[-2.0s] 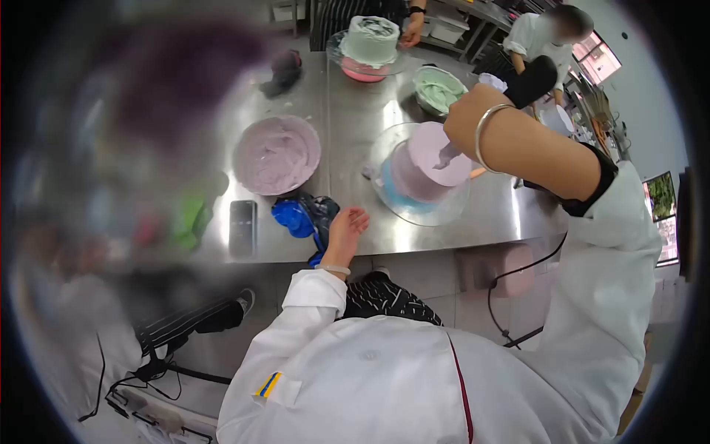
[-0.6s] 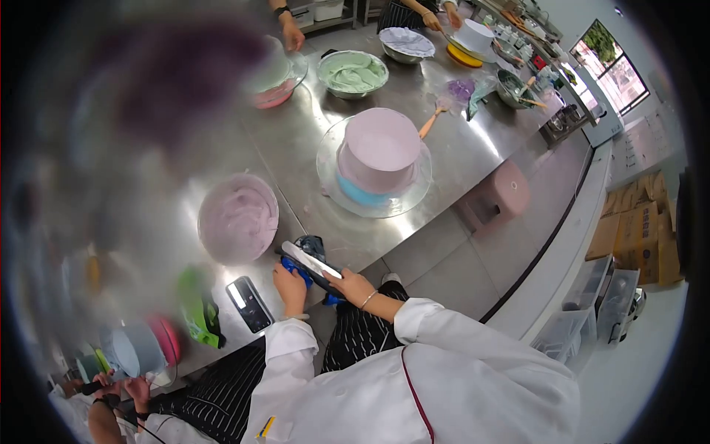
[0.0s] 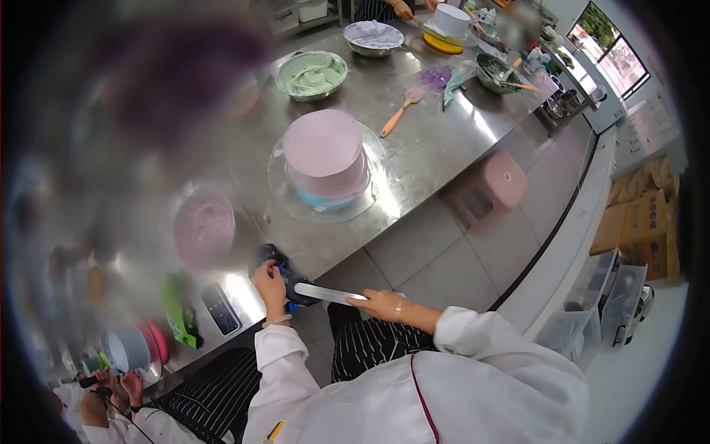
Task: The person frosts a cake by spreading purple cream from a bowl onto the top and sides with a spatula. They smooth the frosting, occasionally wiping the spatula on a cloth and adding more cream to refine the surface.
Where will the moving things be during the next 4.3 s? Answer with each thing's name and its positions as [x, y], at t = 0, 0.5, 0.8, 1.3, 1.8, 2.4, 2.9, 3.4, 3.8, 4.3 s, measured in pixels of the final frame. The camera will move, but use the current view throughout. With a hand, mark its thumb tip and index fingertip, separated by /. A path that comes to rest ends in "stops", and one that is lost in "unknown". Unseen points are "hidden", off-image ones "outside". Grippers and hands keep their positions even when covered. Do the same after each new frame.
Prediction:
metal icing spatula with black handle: [342, 296] [393, 161] [393, 161] [401, 192] [397, 216] [238, 241] [295, 273] [337, 215] [286, 155] [279, 133]
blue and dark grey cloth: [288, 280] [269, 270] [269, 270] [269, 270] [269, 270] [269, 270] [279, 273] [273, 261] stops
glass turntable with purple frosted cake: [326, 168] [326, 167] [326, 167] [325, 166] [325, 166] [323, 165] [323, 165] [323, 165] [324, 170] [332, 182]
left hand: [276, 271]/[273, 264] [294, 208]/[287, 203] [293, 208]/[283, 202] [303, 215]/[293, 208] [341, 222]/[335, 215] [280, 307]/[277, 295] [291, 286]/[282, 278] [305, 260]/[287, 250] [296, 216]/[305, 210] [316, 220]/[324, 218]
right hand: [365, 307]/[348, 299] [407, 174]/[404, 159] [408, 176]/[403, 162] [414, 203]/[410, 189] [409, 226]/[404, 212] [263, 259]/[246, 242] [326, 293]/[308, 279] [374, 231]/[345, 205] [302, 155]/[296, 150] [302, 183]/[296, 179]

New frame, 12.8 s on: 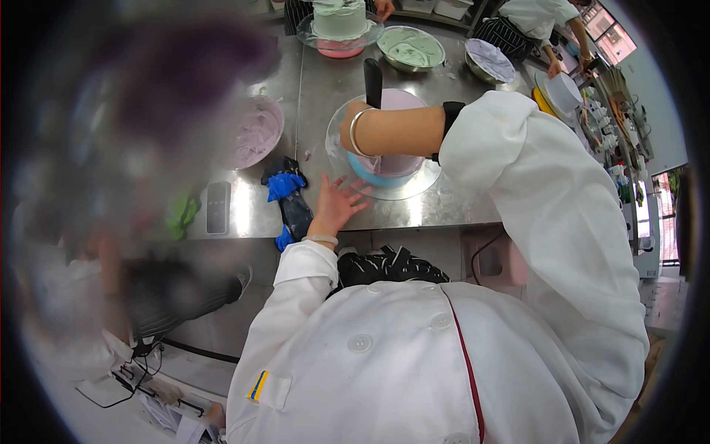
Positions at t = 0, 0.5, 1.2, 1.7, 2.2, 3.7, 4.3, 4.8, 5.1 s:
metal icing spatula with black handle: hidden hidden [429, 114] [274, 175] [280, 155] [296, 212] [412, 208] [401, 214] [398, 220]
glass turntable with purple frosted cake: [384, 159] [385, 160] [384, 141] stops
left hand: [324, 173]/[348, 176] [315, 174]/[338, 174] [310, 175]/[325, 176] [239, 177]/[242, 171] [233, 178]/[235, 167] [284, 199]/[283, 194] [333, 146]/[326, 143] [343, 166]/[329, 159] [356, 189]/[353, 184]

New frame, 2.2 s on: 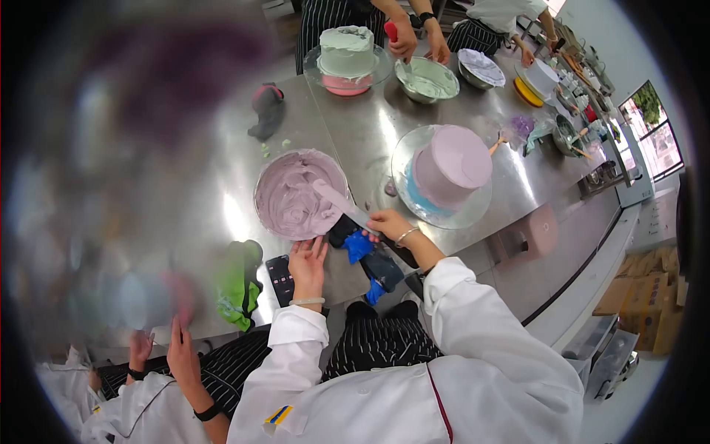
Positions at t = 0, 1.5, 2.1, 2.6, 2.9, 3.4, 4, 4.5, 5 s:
metal icing spatula with black handle: [355, 213] [379, 263] [485, 227] [478, 235] [478, 241] [479, 241] [477, 244] [474, 245] [386, 228]
left hand: [311, 250]/[302, 237] [362, 255]/[358, 250] [408, 192]/[391, 189] [424, 209]/[400, 204] [443, 227]/[432, 222] [422, 221]/[404, 211] [425, 228]/[409, 216] [431, 231]/[418, 217] [365, 260]/[347, 249]
right hand: [369, 225]/[366, 230] [386, 284]/[380, 266] [486, 244]/[492, 227] [481, 254]/[485, 234] [480, 259]/[484, 239] [481, 259]/[485, 238] [480, 262]/[483, 242] [478, 263]/[480, 243] [403, 253]/[398, 231]

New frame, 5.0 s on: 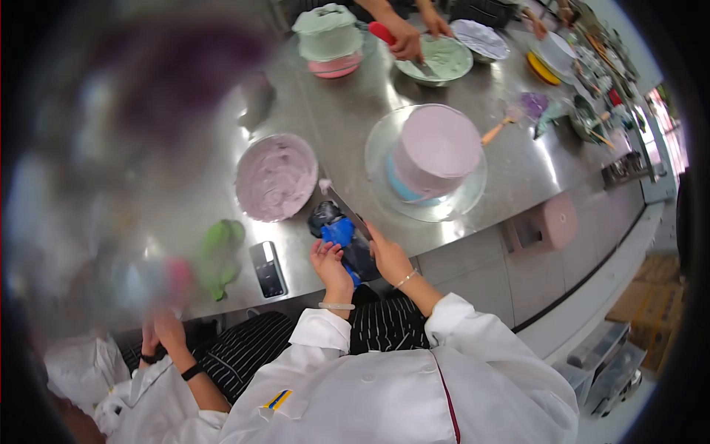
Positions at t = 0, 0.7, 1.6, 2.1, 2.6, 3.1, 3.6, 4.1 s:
metal icing spatula with black handle: [355, 219] [494, 236] [485, 201] [473, 230] [371, 239] [395, 260] [456, 179] [409, 120]
glass turntable with purple frosted cake: [428, 160] [428, 160] [429, 156] [431, 158] [429, 160] [429, 160] [429, 160] [431, 178]
left hand: [335, 251]/[319, 239] [400, 216]/[396, 208] [399, 204]/[398, 201] [400, 207]/[402, 204] [342, 264]/[342, 255] [330, 272]/[327, 264] [412, 217]/[414, 210] [400, 216]/[404, 208]
right hand: [374, 245]/[368, 223] [491, 252]/[493, 241] [491, 223]/[492, 198] [480, 251]/[483, 225] [386, 261]/[383, 236] [420, 280]/[405, 261] [473, 181]/[461, 173] [420, 175]/[407, 173]

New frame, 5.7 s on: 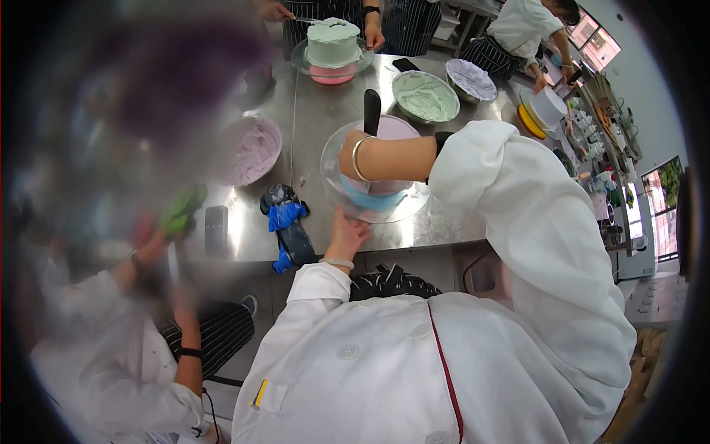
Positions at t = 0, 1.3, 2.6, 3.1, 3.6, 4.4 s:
left hand: [338, 203]/[355, 209] [322, 200]/[343, 205] [322, 201]/[344, 204] [311, 206]/[329, 204] stops

